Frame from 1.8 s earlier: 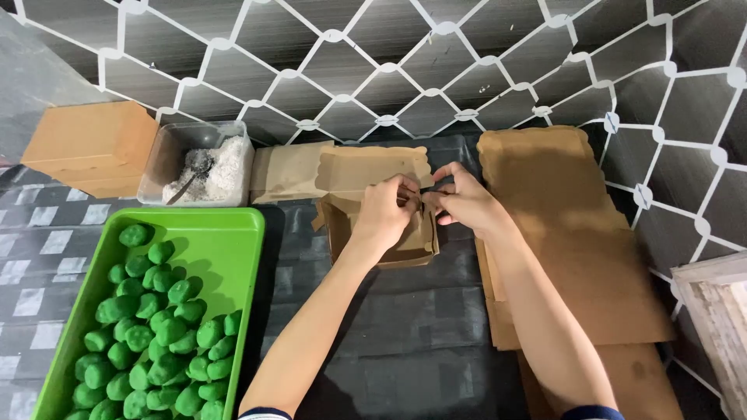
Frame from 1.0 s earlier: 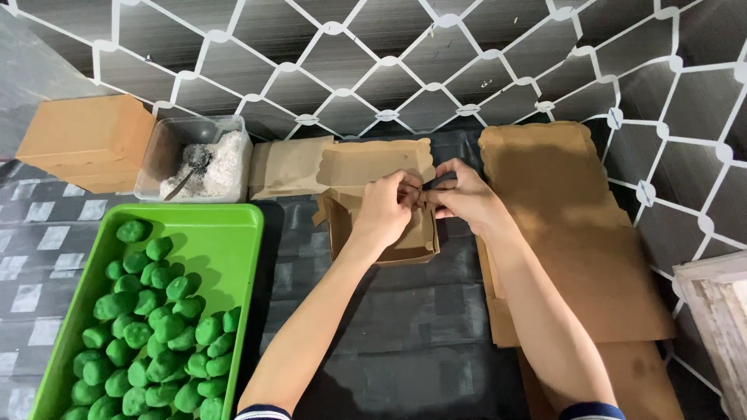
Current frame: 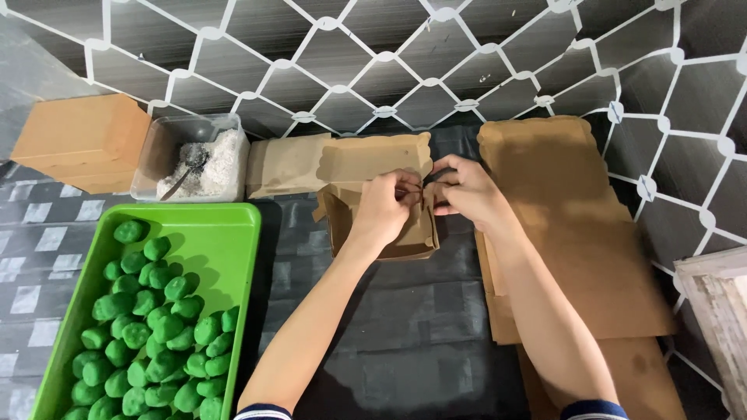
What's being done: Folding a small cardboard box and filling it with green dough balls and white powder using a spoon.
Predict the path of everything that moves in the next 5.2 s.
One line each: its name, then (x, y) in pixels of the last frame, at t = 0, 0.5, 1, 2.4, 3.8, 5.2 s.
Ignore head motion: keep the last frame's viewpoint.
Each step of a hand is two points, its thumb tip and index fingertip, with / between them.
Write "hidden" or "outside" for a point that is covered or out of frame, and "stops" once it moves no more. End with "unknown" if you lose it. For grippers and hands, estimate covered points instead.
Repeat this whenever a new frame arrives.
small brown cardboard box with hinged lid: (378, 198) (377, 197) (379, 196) (420, 184) stops
left hand: (418, 195)/(420, 184) (419, 196)/(422, 190) (402, 196)/(404, 184) (376, 192)/(374, 185) (373, 201)/(364, 183) (367, 195)/(370, 182)
right hand: (433, 190)/(428, 174) (426, 189)/(429, 170) (423, 198)/(439, 169) (362, 240)/(372, 219) (386, 197)/(378, 188) (385, 200)/(382, 187)

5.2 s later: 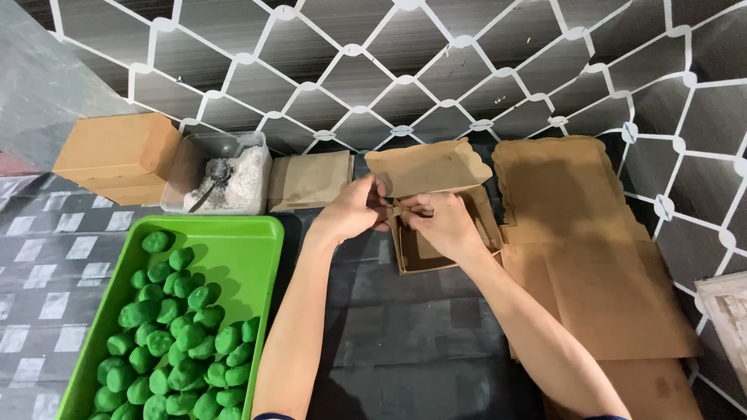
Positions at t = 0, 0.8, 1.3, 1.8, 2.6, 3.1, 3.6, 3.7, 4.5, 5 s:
left hand: (385, 211)/(388, 199) (389, 211)/(394, 204) (396, 211)/(390, 197) (392, 211)/(386, 196) (398, 211)/(382, 194) (398, 211)/(385, 192) (392, 209)/(381, 190) (394, 210)/(383, 191) (400, 206)/(385, 194) (402, 207)/(387, 195)
right hand: (402, 216)/(399, 204) (408, 211)/(398, 202) (405, 208)/(398, 203) (407, 205)/(397, 197) (404, 211)/(397, 200) (398, 217)/(396, 202) (400, 216)/(398, 201) (402, 215)/(398, 202) (408, 204)/(401, 198) (413, 203)/(405, 198)

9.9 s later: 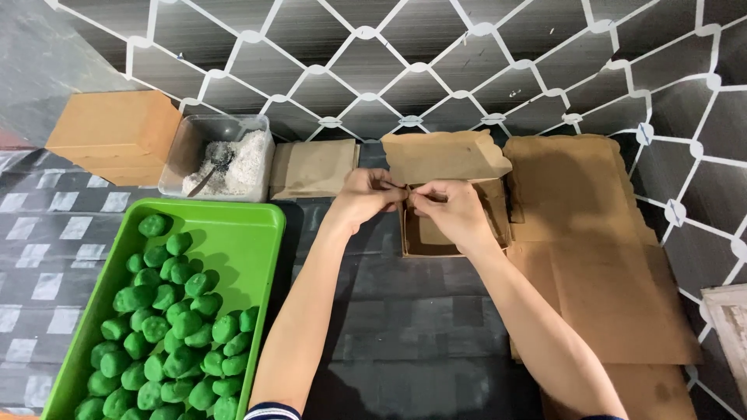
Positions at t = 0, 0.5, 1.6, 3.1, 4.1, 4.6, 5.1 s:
small brown cardboard box with hinged lid: (451, 194) (451, 195) (452, 196) (451, 194) (433, 196) (434, 192) (447, 196)
left hand: (406, 196)/(404, 189) (411, 198)/(408, 190) (406, 195)/(404, 191) (409, 191)/(404, 192) (386, 196)/(375, 159) (381, 145)/(364, 128) (390, 152)/(385, 123)
right hand: (414, 196)/(414, 192) (417, 192)/(410, 191) (413, 201)/(412, 189) (415, 202)/(407, 195) (478, 211)/(477, 135) (481, 184)/(497, 131) (422, 195)/(413, 144)

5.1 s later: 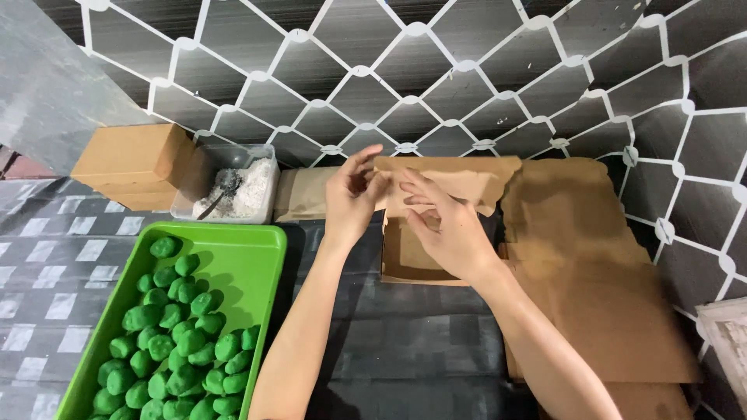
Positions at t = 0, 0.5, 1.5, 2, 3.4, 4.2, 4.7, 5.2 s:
small brown cardboard box with hinged lid: (439, 216) (445, 220) (455, 224) (458, 226) (456, 224) (446, 223) (439, 224) (418, 228)
left hand: (385, 176)/(380, 150) (387, 177)/(394, 166) (391, 187)/(405, 189) (398, 193)/(400, 185) (410, 200)/(413, 185) (391, 187)/(405, 175) (381, 181)/(398, 172) (469, 216)/(471, 171)
right hand: (414, 215)/(405, 168) (414, 210)/(407, 172) (410, 200)/(413, 191) (417, 206)/(418, 196) (417, 199)/(419, 189) (460, 185)/(451, 174) (491, 182)/(485, 133) (468, 190)/(463, 163)

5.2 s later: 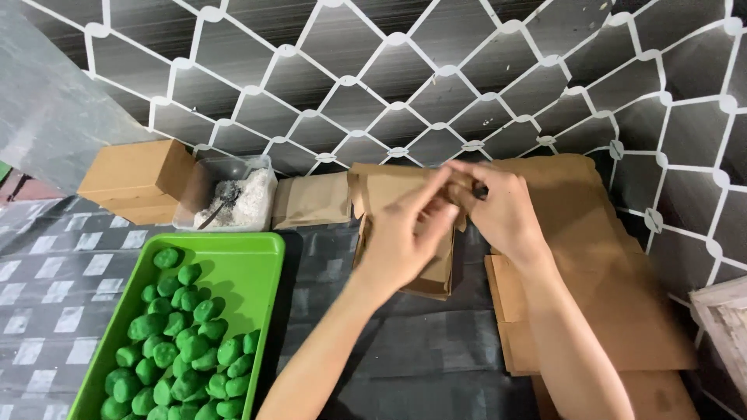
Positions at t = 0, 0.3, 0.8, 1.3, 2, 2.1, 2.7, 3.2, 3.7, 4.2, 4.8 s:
small brown cardboard box with hinged lid: (406, 228) (399, 234) (396, 231) (397, 228) (393, 223) (392, 223) (387, 223) (408, 222) (413, 224) (415, 218) (394, 222)
left hand: (452, 212)/(451, 169) (455, 204)/(442, 184) (441, 211)/(431, 198) (434, 203)/(423, 198) (434, 201)/(421, 195) (437, 202)/(426, 196) (437, 198)/(434, 194) (433, 205)/(438, 199) (373, 220)/(353, 222) (378, 221)/(368, 208) (351, 263)/(337, 238)
right hand: (453, 188)/(447, 164) (462, 205)/(445, 164) (464, 204)/(454, 168) (460, 198)/(450, 169) (450, 198)/(446, 168) (447, 199)/(444, 169) (442, 204)/(437, 177) (465, 183)/(451, 155) (449, 191)/(454, 164) (447, 219)/(458, 218) (437, 209)/(439, 200)

